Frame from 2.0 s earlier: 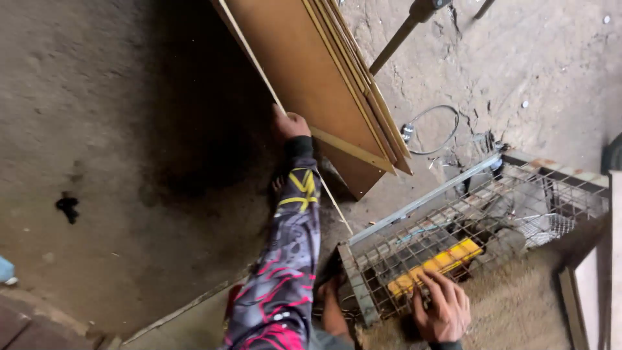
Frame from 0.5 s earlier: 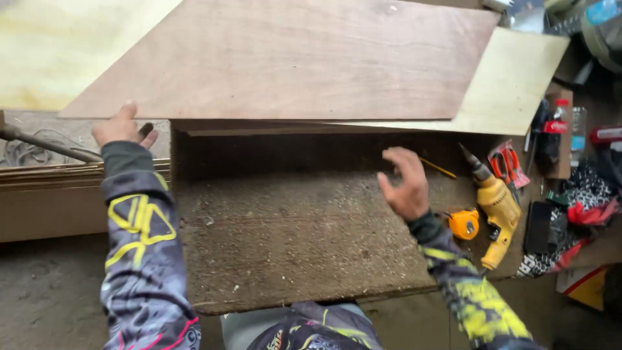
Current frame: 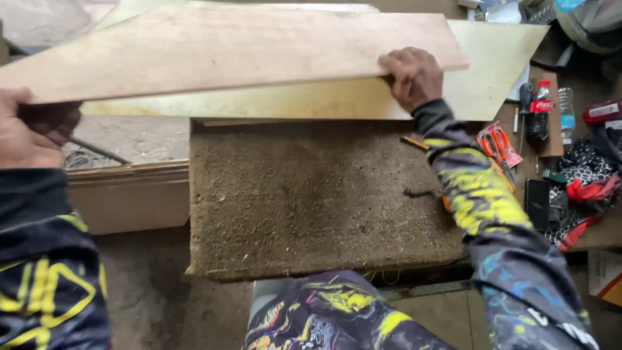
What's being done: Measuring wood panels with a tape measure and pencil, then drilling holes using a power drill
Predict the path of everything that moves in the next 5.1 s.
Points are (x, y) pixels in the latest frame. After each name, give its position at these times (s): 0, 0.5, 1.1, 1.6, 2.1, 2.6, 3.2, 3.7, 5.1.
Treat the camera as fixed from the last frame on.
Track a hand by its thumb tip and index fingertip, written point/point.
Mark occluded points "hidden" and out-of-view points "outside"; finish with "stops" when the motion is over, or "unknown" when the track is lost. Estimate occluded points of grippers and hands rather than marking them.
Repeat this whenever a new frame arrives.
angled plywood panel marked 3: (238, 53) (194, 201) (235, 197) (244, 209) (286, 198) (271, 204) (262, 181) stops
large pale plywood sheet: (330, 92) (330, 92) (330, 92) (239, 80) (349, 51) (395, 64) stops
orange tape measure: (446, 202) (446, 202) (446, 202) (446, 202) (446, 202) (466, 202) (442, 205) (363, 226) (355, 177)
yellow pencil: (416, 144) (416, 144) (416, 144) (416, 144) (416, 144) (442, 172) (466, 185) (409, 218) (446, 204)
right hand: (388, 61)/(386, 55) (307, 104)/(331, 108) (368, 275)/(378, 269) (399, 255)/(404, 266) (427, 181)/(435, 168) (445, 180)/(445, 180) (435, 205)/(462, 199) (395, 226)/(396, 222) (425, 190)/(427, 189)

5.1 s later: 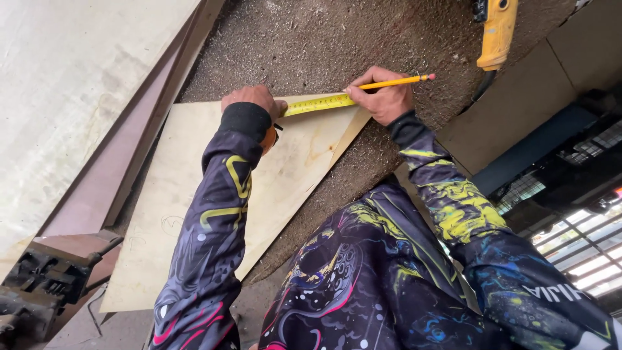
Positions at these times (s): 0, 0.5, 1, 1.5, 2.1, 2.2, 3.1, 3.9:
orange tape measure: (266, 138) (266, 138) (264, 140) (267, 177) (266, 176) (268, 176) (266, 174) (251, 195)
yellow pencil: (391, 83) (386, 86) (388, 83) (392, 92) (387, 100) (387, 101) (398, 90) (435, 78)
left hand: (283, 103)/(266, 107) (284, 103)/(266, 106) (284, 112)/(268, 116) (289, 156)/(274, 157) (289, 156)/(274, 155) (289, 157)/(274, 155) (292, 157)/(273, 155) (274, 159)/(270, 166)
right hand: (349, 89)/(351, 86) (348, 91)/(349, 88) (350, 89)/(351, 87) (354, 93)/(355, 88) (347, 95)/(349, 91) (347, 95)/(350, 91) (359, 93)/(358, 90) (426, 90)/(429, 79)

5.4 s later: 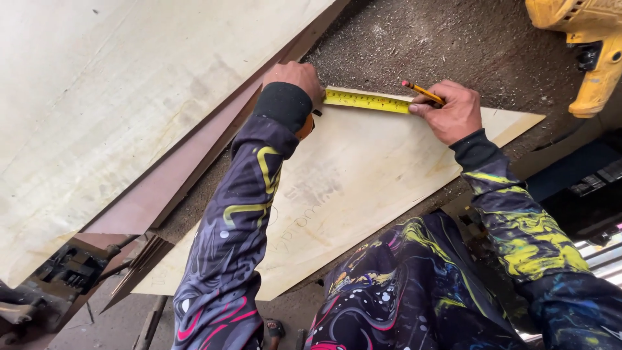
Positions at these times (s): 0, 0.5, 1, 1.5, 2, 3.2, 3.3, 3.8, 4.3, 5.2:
orange tape measure: (304, 124) (303, 120) (303, 119) (301, 118) (301, 120) (324, 244) (323, 243) (327, 245) (393, 185) (389, 184)
yellow pencil: (424, 92) (423, 91) (469, 89) (440, 97) (441, 101) (439, 98) (439, 98) (518, 83) (474, 13) (399, 50)
left hand: (315, 85)/(304, 92) (320, 84)/(303, 89) (316, 83)/(302, 87) (322, 87)/(301, 86) (325, 90)/(301, 88) (321, 215)/(314, 228) (321, 215)/(314, 227) (328, 213)/(318, 210) (379, 144)/(382, 149) (373, 150)/(373, 157)
right hand: (409, 106)/(416, 99) (408, 105)/(415, 100) (432, 80)/(406, 88) (397, 92)/(401, 97) (397, 94)/(400, 98) (399, 92)/(405, 94) (399, 92)/(404, 94) (478, 64)/(479, 71) (426, 42)/(433, 37) (385, 96)/(382, 92)

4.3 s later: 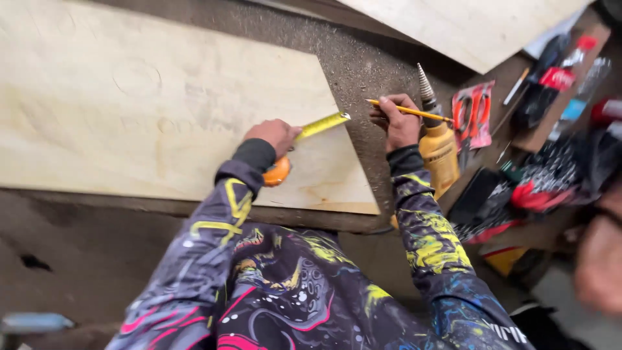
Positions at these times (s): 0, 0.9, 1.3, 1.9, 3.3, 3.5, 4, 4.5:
orange tape measure: (276, 171) (274, 167) (274, 167) (290, 215) (321, 240) (320, 239) stops
yellow pencil: (410, 111) (368, 88) (369, 87) (389, 87) (399, 182) stops
left hand: (301, 130)/(293, 141) (292, 130)/(281, 140) (294, 130)/(282, 140) (320, 180)/(313, 188) (330, 205)/(321, 213) stops
right hand: (381, 100)/(385, 103) (335, 104)/(336, 100) (334, 103)/(336, 99) (350, 100)/(357, 96) (371, 185)/(372, 181) stops

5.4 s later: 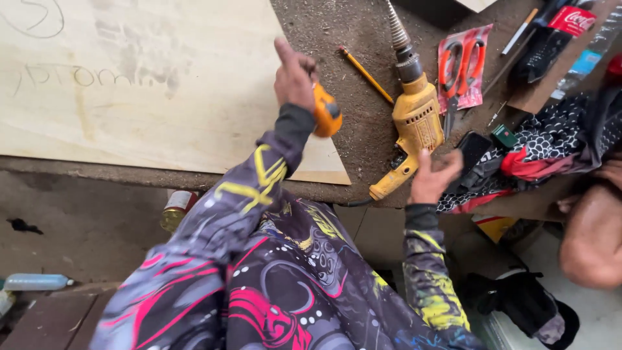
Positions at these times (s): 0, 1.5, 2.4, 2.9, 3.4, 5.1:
orange tape measure: (325, 112) (379, 78) stops
yellow power drill: (418, 119) (397, 166) (313, 146) (291, 122) (306, 126) (396, 194)
left hand: (279, 44)/(319, 71) (287, 90)/(253, 27) (273, 65)/(246, 18) (250, 69)/(242, 14) (249, 61)/(243, 13) (262, 69)/(247, 13)
right hand: (427, 149)/(450, 146) (399, 249)/(437, 194) (356, 232)/(363, 139) (337, 206)/(337, 110) (358, 206)/(355, 113) (443, 238)/(435, 201)

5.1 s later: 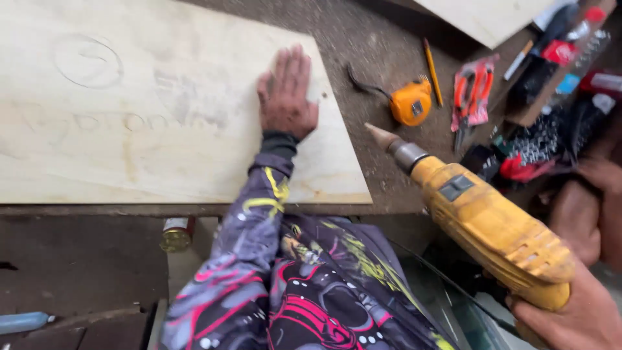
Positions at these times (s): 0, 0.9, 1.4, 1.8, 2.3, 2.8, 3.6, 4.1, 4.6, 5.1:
yellow power drill: (481, 224) (427, 260) (430, 259) (427, 258) (415, 260) (417, 258) (415, 253) (420, 250) (426, 241) (440, 226)
left hand: (313, 102)/(307, 54) (365, 181)/(338, 173) (364, 180)/(339, 173) (358, 182)/(341, 175) (345, 181)/(340, 174) (344, 180)/(341, 173) (418, 283)/(441, 241) (426, 267)/(439, 231) (435, 255)/(444, 215) (434, 252)/(442, 204)
right hand: (528, 260)/(513, 227) (458, 319)/(452, 256) (461, 317)/(455, 254) (462, 315)/(451, 250) (448, 316)/(444, 251) (420, 300)/(439, 250) (411, 288)/(438, 254) (418, 286)/(437, 244) (427, 282)/(440, 234) (453, 274)/(448, 212)

